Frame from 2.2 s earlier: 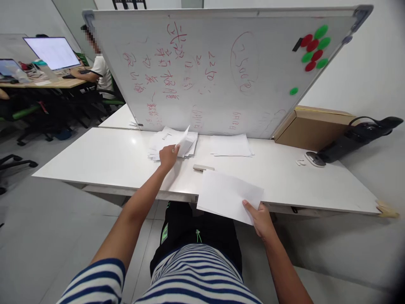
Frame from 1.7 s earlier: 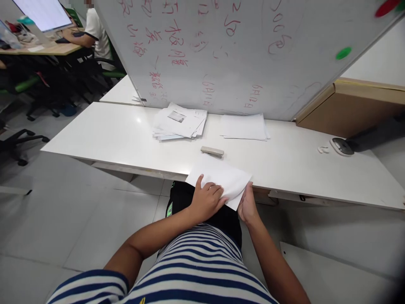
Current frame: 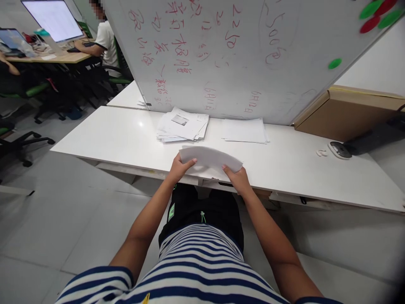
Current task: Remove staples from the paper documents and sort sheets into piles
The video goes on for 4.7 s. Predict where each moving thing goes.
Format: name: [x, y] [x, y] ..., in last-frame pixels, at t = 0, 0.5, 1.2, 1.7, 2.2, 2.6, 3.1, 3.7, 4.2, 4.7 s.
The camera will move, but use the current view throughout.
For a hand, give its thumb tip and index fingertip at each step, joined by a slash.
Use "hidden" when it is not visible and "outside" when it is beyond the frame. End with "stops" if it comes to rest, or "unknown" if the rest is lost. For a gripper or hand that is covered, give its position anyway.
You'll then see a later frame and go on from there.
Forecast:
beige stapler: [216, 150] [216, 150] [216, 150] [216, 150] [216, 150] [223, 153] [223, 153] [225, 155] [222, 152] [214, 153]
set of blank white sheets: [211, 159] [214, 162] [217, 162] [227, 162] [226, 163] [245, 177] [241, 179] [242, 177] [242, 179] [252, 180]
left hand: [197, 160]/[193, 152] [195, 157]/[187, 142] [203, 162]/[203, 152] [215, 164]/[215, 158] [212, 162]/[212, 162] [218, 146]/[218, 143] [221, 150]/[220, 145] [223, 152]/[221, 149] [219, 144]/[217, 137] [210, 156]/[210, 147]
right hand: [223, 165]/[223, 162] [228, 166]/[228, 158] [226, 168]/[225, 162] [234, 171]/[234, 169] [237, 173]/[235, 174] [257, 185]/[257, 185] [252, 186]/[252, 186] [252, 186]/[252, 186] [252, 185]/[253, 185] [264, 188]/[265, 188]

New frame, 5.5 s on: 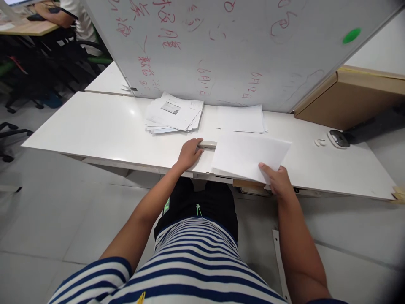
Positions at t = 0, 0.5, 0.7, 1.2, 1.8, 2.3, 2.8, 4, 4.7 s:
set of blank white sheets: [249, 157] [242, 128] [240, 120] stops
set of sheets with a printed photo: [173, 111] [173, 111] [173, 111] [173, 111] [173, 113] [190, 155] [189, 164] [190, 170] [188, 170]
left hand: [202, 149]/[203, 140] [203, 149]/[203, 144] [203, 149]/[203, 144] [193, 137]/[194, 133] [178, 126]/[176, 129] [194, 159]/[183, 164] [205, 175]/[198, 175] [206, 183]/[201, 175] [202, 179]/[203, 173]

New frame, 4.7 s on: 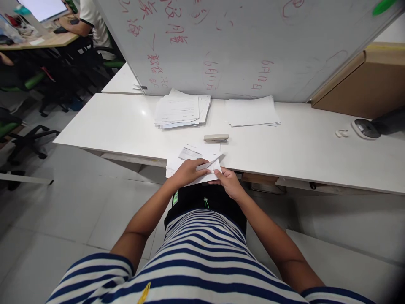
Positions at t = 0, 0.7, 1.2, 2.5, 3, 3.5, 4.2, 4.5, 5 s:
set of sheets with a printed photo: [196, 162] [196, 162] [188, 160] [230, 144] [225, 163] [216, 173] [223, 164] [222, 147] [219, 141]
left hand: [210, 171]/[210, 165] [207, 166]/[205, 151] [133, 150]/[121, 144] [230, 161]/[228, 149] [234, 187]/[237, 172] [187, 172]/[193, 175] [197, 164]/[198, 161] [194, 151]/[194, 148] [190, 144]/[188, 145]
right hand: [215, 170]/[209, 169] [215, 169]/[209, 170] [215, 173]/[212, 167] [232, 164]/[244, 143] [238, 171]/[236, 165] [236, 180]/[235, 175] [239, 175]/[239, 173] [241, 159]/[243, 159] [241, 153]/[240, 159]

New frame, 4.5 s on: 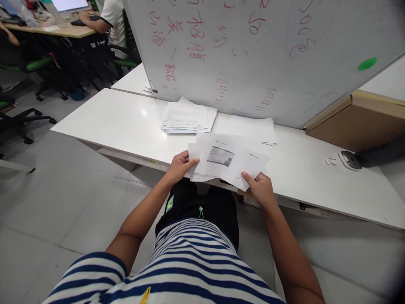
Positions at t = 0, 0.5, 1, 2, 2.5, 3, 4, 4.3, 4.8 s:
set of sheets with a printed photo: [227, 159] [225, 153] [223, 156] [222, 154] [224, 158] [225, 158] [246, 176] [238, 177] [239, 177]
left hand: [199, 159]/[198, 156] [195, 152]/[193, 152] [195, 150]/[194, 150] [206, 149]/[207, 146] [210, 157]/[211, 149] [213, 155]/[212, 151] [224, 146]/[224, 148] [234, 140]/[232, 144] [238, 145]/[235, 142]
right hand: [242, 172]/[243, 172] [243, 167]/[240, 172] [239, 162]/[241, 158] [238, 160]/[238, 152] [235, 166]/[234, 160] [235, 162]/[235, 159] [257, 189]/[258, 189] [250, 189]/[251, 187] [250, 189]/[252, 186]

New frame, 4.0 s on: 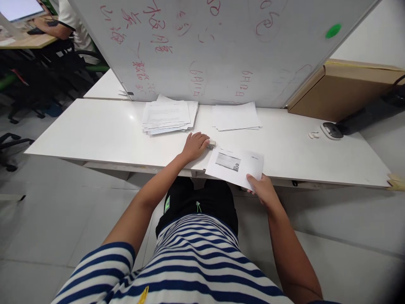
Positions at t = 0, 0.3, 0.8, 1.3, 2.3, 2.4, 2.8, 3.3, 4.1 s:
beige stapler: [210, 144] [211, 142] [204, 141] [199, 140] [194, 144] [194, 145] [199, 143] [195, 144] [195, 143]
set of sheets with a printed photo: [235, 165] [228, 168] [228, 167] [228, 167] [230, 164] [230, 165] [227, 166] [230, 160] [233, 117]
left hand: [208, 140]/[210, 141] [217, 132]/[216, 136] [222, 136]/[221, 133] [222, 137]/[221, 131] [194, 149]/[196, 144] stops
right hand: [246, 176]/[248, 176] [240, 177]/[242, 175] [240, 177]/[242, 174] [240, 177]/[242, 173] [244, 173]/[246, 172] [243, 173]/[245, 172] [241, 174]/[242, 173] [243, 170]/[247, 168] [247, 120]/[250, 113]

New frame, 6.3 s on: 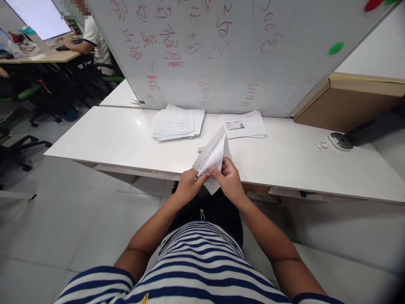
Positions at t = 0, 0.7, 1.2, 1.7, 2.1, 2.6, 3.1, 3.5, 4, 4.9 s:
set of text-printed sheets: [214, 158] [208, 155] [216, 147] [215, 154] [232, 173] [236, 171] [227, 175] [222, 175] [225, 183] [224, 175]
left hand: [209, 173]/[209, 174] [199, 167]/[199, 179] [207, 178]/[209, 167] [205, 177]/[212, 170] [213, 170]/[212, 161] [188, 129]/[185, 125] [204, 162]/[208, 154] [220, 192]/[227, 187] [191, 177]/[193, 170] [194, 166]/[190, 174]
right hand: [212, 166]/[213, 160] [219, 167]/[221, 178] [218, 169]/[213, 173] [222, 171]/[224, 154] [242, 177]/[245, 174] [247, 181]/[250, 177] [237, 180]/[236, 177] [255, 178]/[234, 173] [240, 187]/[240, 183] [242, 179]/[244, 172]

